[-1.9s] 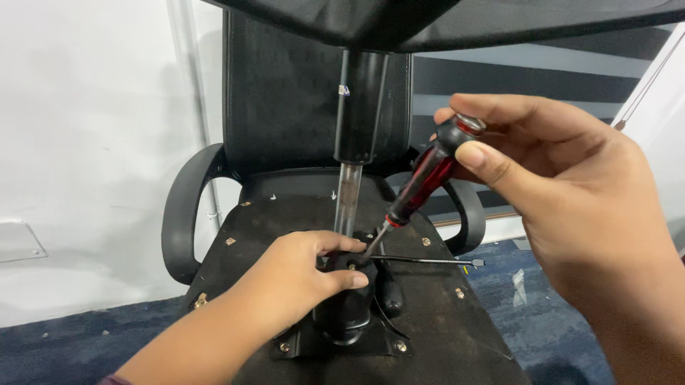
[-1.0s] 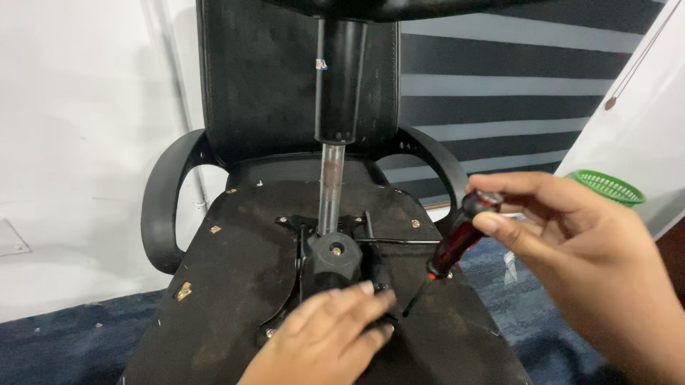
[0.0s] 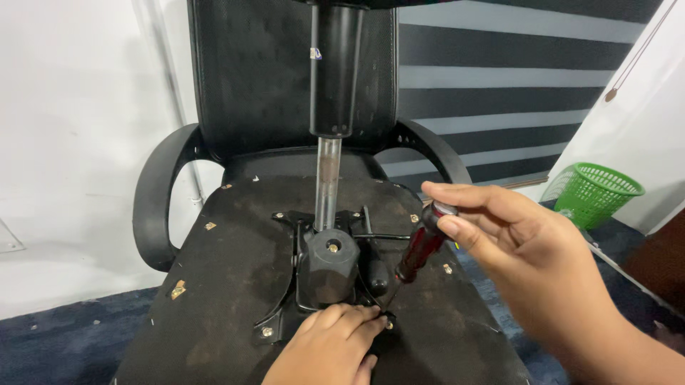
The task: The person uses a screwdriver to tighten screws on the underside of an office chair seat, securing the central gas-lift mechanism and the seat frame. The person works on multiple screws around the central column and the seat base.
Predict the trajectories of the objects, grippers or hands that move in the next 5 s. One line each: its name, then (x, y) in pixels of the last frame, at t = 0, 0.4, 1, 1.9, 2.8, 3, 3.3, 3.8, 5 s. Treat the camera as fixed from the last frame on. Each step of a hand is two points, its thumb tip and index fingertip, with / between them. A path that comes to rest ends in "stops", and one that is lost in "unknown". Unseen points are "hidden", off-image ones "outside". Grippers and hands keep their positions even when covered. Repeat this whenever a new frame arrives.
red and black screwdriver: (417, 252) (425, 249) (430, 252) (469, 230) (512, 214) (514, 218) (509, 211) (504, 209) (501, 210)
left hand: (369, 364)/(381, 323) (372, 363)/(380, 323) (376, 365)/(389, 317) (350, 318)/(356, 310) (411, 369)/(431, 343) (435, 365)/(452, 323) (478, 322)/(440, 259) (415, 228)/(419, 229) (439, 275)/(437, 254)
right hand: (452, 225)/(436, 200) (468, 208)/(457, 197) (449, 242)/(454, 179) (493, 223)/(508, 185) (544, 199)/(550, 167) (542, 196)/(551, 165) (534, 193)/(542, 166) (531, 191)/(533, 162) (533, 189)/(530, 164)

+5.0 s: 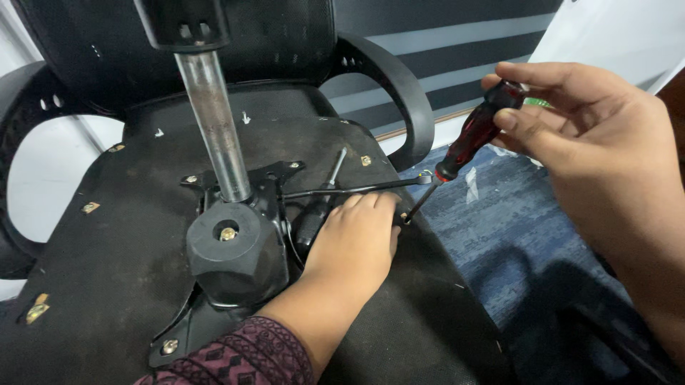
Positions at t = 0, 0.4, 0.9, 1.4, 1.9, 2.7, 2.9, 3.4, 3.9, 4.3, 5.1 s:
red and black screwdriver: (466, 144) (467, 145) (465, 142) (454, 150) (462, 157) (470, 153) (466, 144) (473, 150) (459, 147) (466, 148) (444, 156)
left hand: (396, 231)/(393, 206) (398, 229)/(399, 204) (397, 229)/(398, 205) (396, 230)/(395, 206) (395, 231)/(396, 207) (390, 240)/(389, 224) (403, 263)/(391, 221) (400, 291)/(394, 248) (409, 282)/(409, 266) (343, 173)/(350, 148) (502, 95)/(508, 74)
right hand: (509, 109)/(504, 73) (505, 109)/(501, 71) (508, 109)/(504, 70) (497, 112)/(495, 86) (488, 109)/(499, 91) (497, 102)/(523, 88) (517, 102)/(520, 87) (512, 90)/(525, 91) (495, 112)/(506, 85) (508, 107)/(508, 89) (474, 119)/(471, 104)

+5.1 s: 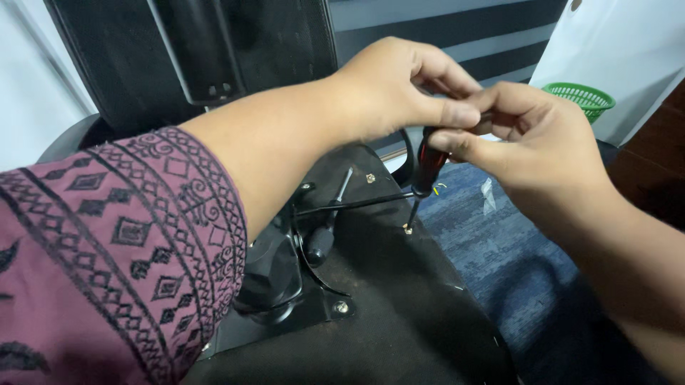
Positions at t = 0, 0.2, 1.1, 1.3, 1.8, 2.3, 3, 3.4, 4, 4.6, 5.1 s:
red and black screwdriver: (428, 168) (427, 169) (416, 168) (417, 166) (419, 170) (412, 168) (410, 166) (407, 170) (413, 175) (407, 179) (402, 169)
left hand: (470, 112)/(478, 93) (451, 117)/(449, 108) (431, 125)/(418, 111) (427, 125)/(423, 111) (434, 127)/(432, 115) (412, 126)/(401, 114) (408, 147)/(415, 117) (415, 137)/(407, 118) (428, 135)/(412, 128) (427, 142)/(403, 127) (392, 125)/(403, 107)
right hand: (449, 135)/(447, 122) (447, 136)/(445, 116) (438, 141)/(426, 110) (440, 142)/(429, 116) (435, 147)/(445, 125) (424, 140)/(409, 104) (431, 139)/(427, 120) (425, 142)/(416, 106) (415, 160)/(419, 117) (405, 167)/(406, 140) (406, 159)/(403, 136)

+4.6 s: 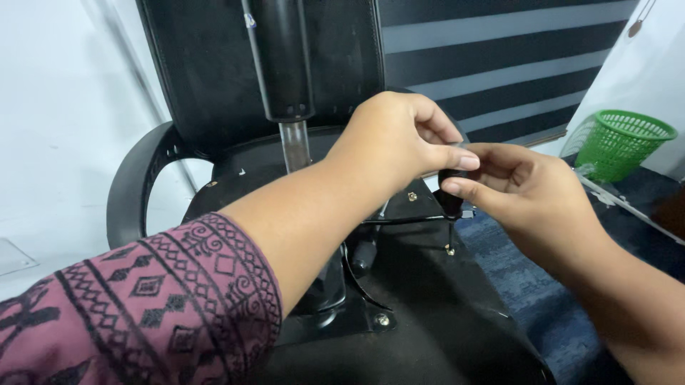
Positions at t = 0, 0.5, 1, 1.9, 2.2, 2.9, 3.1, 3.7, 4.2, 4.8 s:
red and black screwdriver: (453, 197) (448, 188) (445, 193) (448, 196) (441, 196) stops
left hand: (477, 163)/(453, 148) (442, 146)/(453, 130) (453, 149)/(456, 130) (468, 150)/(457, 142) (457, 149)/(447, 135) (431, 153)/(433, 136) (442, 159)/(442, 141) (443, 167)/(441, 139) (443, 169)/(440, 140) (446, 177)/(448, 145)
right hand: (452, 185)/(452, 160) (453, 178)/(449, 157) (444, 185)/(454, 160) (441, 184)/(449, 163) (443, 179)/(437, 160) (440, 183)/(437, 158) (427, 198)/(435, 168) (445, 193)/(437, 168) (433, 194)/(432, 171) (429, 193)/(431, 168)

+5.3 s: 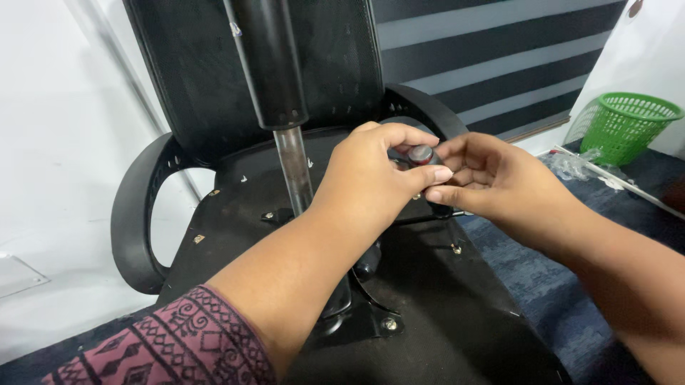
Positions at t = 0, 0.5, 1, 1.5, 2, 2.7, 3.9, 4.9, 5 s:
left hand: (446, 177)/(434, 146) (447, 163)/(433, 146) (443, 166)/(430, 157) (442, 157)/(438, 148) (444, 163)/(430, 150) (445, 157)/(459, 132) (448, 167)/(439, 153) (450, 169)/(443, 152) (445, 164)/(449, 142)

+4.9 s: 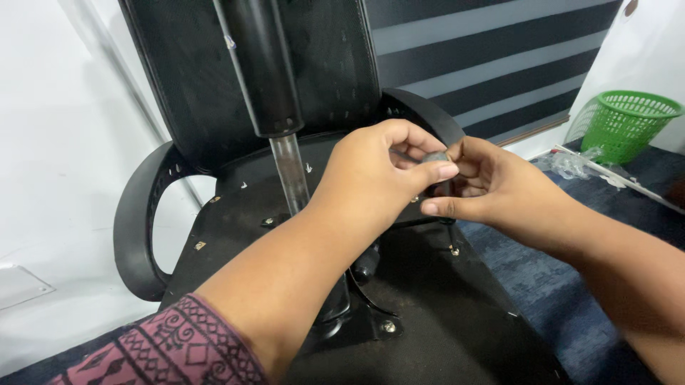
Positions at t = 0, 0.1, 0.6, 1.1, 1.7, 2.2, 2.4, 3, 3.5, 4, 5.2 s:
red and black screwdriver: (442, 197) (438, 192) (442, 194) (441, 195) (427, 192) (424, 197) (424, 197) (422, 201) (421, 197) (427, 198) (435, 198)
left hand: (443, 171)/(436, 154) (437, 166)/(441, 144) (443, 169)/(437, 153) (446, 166)/(442, 155) (408, 171)/(415, 143) (414, 179)/(420, 142) (417, 180)/(415, 156) (420, 180)/(410, 156) (400, 177)/(416, 145) (422, 168)/(431, 154) (425, 170)/(413, 158)
right hand: (430, 204)/(437, 176) (428, 193)/(418, 162) (437, 201)/(426, 171) (438, 202)/(431, 177) (429, 187)/(410, 170) (428, 191)/(407, 177) (422, 198)/(415, 176) (425, 198)/(409, 187) (428, 194)/(412, 177) (432, 182)/(414, 176) (430, 187)/(429, 170)

